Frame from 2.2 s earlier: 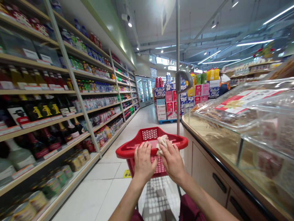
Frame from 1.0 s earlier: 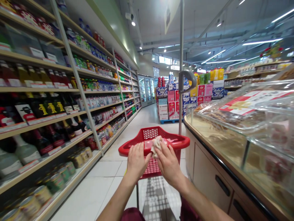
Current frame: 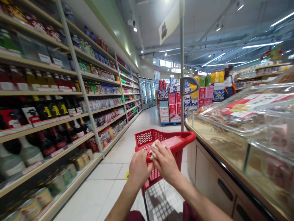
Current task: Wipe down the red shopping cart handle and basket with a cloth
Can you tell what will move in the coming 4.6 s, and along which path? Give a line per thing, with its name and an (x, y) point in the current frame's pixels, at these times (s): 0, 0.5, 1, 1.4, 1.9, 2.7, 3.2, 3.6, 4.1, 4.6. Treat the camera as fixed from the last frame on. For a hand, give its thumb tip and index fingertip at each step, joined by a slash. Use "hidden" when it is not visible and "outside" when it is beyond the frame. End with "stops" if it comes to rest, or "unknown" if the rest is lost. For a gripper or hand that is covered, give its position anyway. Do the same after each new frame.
red shopping cart: (157, 155) (158, 156) (157, 156) (153, 162) (154, 164) (153, 166) stops
white cloth: (155, 149) (169, 145) (181, 143) (190, 147) (189, 145) (196, 140) (192, 142) (190, 149) (198, 139) (193, 146)
left hand: (151, 160)/(150, 155) (158, 164)/(152, 153) (165, 167)/(160, 154) (168, 166)/(161, 155) (157, 172)/(155, 159) (159, 176)/(156, 159) stops
right hand: (157, 155)/(154, 147) (171, 153)/(165, 146) (185, 149)/(179, 145) (194, 151)/(188, 145) (188, 149)/(184, 145) (194, 147)/(190, 141) (195, 147)/(191, 141) (193, 152)/(188, 144) (199, 145)/(194, 139) (196, 148)/(190, 142)

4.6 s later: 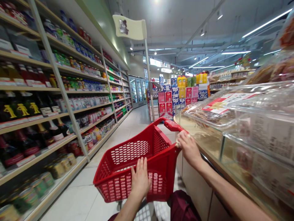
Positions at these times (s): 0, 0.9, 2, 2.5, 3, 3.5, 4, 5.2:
white cloth: (179, 142) (164, 153) (168, 147) (170, 147) (177, 141) (172, 145) (160, 155) (184, 143)
right hand: (182, 144)/(177, 139) (167, 155)/(161, 150) (170, 151)/(165, 145) (175, 149)/(168, 144) (178, 146)/(173, 139) (172, 151)/(167, 145) (160, 160)/(155, 153) (188, 155)/(183, 146)

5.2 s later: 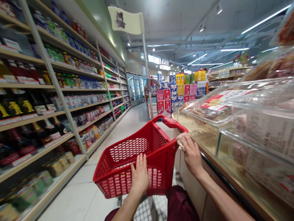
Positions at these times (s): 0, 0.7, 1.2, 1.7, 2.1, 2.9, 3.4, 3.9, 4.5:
white cloth: (181, 141) (178, 149) (185, 141) (180, 140) (181, 138) (175, 143) (172, 141) (172, 140) (163, 148)
right hand: (185, 151)/(180, 143) (183, 157)/(177, 148) (188, 151)/(183, 142) (184, 149)/(178, 141) (185, 147)/(180, 138) (179, 150)/(172, 142) (176, 145)/(170, 139) (175, 141)/(171, 140) (170, 148)/(165, 144)

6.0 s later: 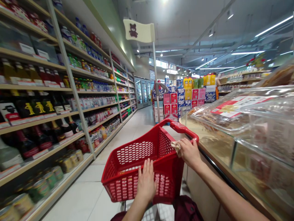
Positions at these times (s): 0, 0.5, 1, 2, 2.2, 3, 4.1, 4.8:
red shopping cart: (148, 166) (148, 164) (151, 161) (149, 162) stops
white cloth: (176, 147) (162, 159) (152, 166) (121, 175) (137, 171) (121, 166) (135, 169) (131, 168)
left hand: (152, 181)/(152, 161) (161, 164)/(160, 152) (149, 166)/(151, 158) (119, 176)/(123, 167) (130, 175)/(134, 165) (115, 169)/(119, 160) (134, 176)/(133, 165) (129, 173)/(129, 165)
right hand: (178, 148)/(175, 145) (164, 167)/(161, 148) (174, 155)/(168, 148) (168, 158)/(164, 151) (167, 159)/(163, 152) (167, 160)/(164, 153) stops

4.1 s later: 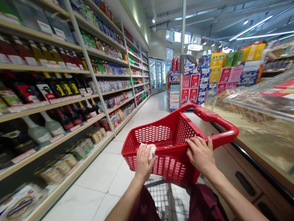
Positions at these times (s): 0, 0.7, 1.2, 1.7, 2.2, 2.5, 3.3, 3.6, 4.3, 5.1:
white cloth: (151, 151) (147, 149) (151, 150) (154, 152) (155, 151) (163, 148) (140, 148) (153, 149) (141, 149) (136, 147)
left hand: (149, 157)/(148, 147) (144, 153)/(145, 146) (146, 153)/(148, 146) (150, 152)/(152, 146) (151, 152)/(153, 146) (158, 150)/(160, 144) (139, 151)/(140, 145) (150, 153)/(152, 145) (138, 153)/(139, 147) (135, 150)/(136, 145)

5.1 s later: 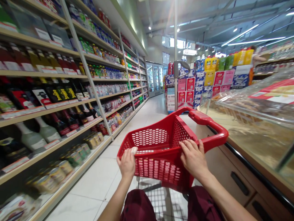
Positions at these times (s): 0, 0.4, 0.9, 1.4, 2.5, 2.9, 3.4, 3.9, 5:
white cloth: (134, 151) (145, 151) (153, 150) (140, 152) (153, 151) (150, 151) (160, 150) (171, 146) (166, 146)
left hand: (132, 154)/(133, 148) (146, 153)/(147, 147) (152, 153)/(153, 147) (139, 156)/(140, 149) (148, 155)/(150, 148) (147, 154)/(149, 148) (156, 154)/(157, 147) (168, 153)/(166, 142) (159, 167)/(158, 150)
right hand: (183, 152)/(179, 143) (184, 151)/(179, 143) (183, 152)/(179, 142) (184, 152)/(179, 142) (186, 151)/(181, 142) (185, 151)/(180, 142) (185, 150)/(180, 142) (185, 149)/(179, 141) (167, 149)/(165, 145)

